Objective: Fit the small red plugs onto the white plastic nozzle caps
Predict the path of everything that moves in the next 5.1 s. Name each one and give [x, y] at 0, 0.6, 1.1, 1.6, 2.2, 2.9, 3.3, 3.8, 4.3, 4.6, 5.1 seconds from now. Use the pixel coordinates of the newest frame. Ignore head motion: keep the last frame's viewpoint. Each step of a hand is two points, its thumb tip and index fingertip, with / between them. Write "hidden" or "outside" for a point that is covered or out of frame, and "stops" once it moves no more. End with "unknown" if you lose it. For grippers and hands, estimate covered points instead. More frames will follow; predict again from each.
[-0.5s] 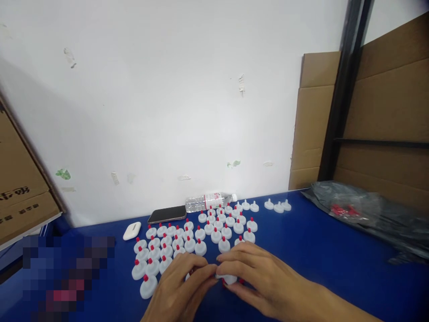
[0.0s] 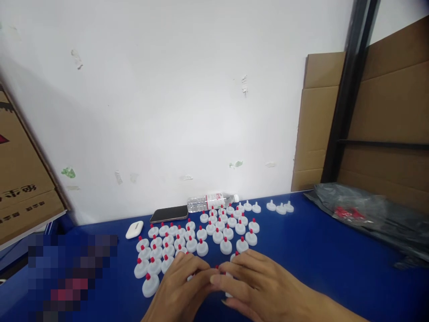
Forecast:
white plastic nozzle cap: [227, 284] [226, 280] [227, 284] [227, 293] [216, 258] [210, 282] [201, 278] hidden hidden hidden [197, 277]
small red plug: [217, 267] [216, 270] [215, 279] [214, 291] [204, 262] [205, 271] hidden hidden hidden hidden hidden
white plastic nozzle cap: [256, 208] [256, 208] [256, 208] [256, 208] [256, 208] [256, 208] [256, 208] [256, 208] [259, 214] [259, 217] [255, 213]
left hand: [214, 279]/[219, 277] [209, 275]/[216, 276] [209, 284]/[218, 290] [218, 294]/[216, 304] [208, 266]/[215, 261] [208, 270]/[209, 279] [198, 272]/[219, 263] [203, 276]/[220, 270] [209, 278]/[217, 283] [207, 282]/[215, 287] [196, 267]/[201, 277]
right hand: [230, 300]/[216, 281] [231, 290]/[213, 284] [239, 275]/[209, 293] [227, 296]/[213, 312] [246, 254]/[238, 254] [262, 230]/[251, 232] [262, 212]/[252, 203] [256, 221]/[251, 212] [265, 216]/[253, 208] [261, 220]/[255, 217] [258, 213]/[253, 214]

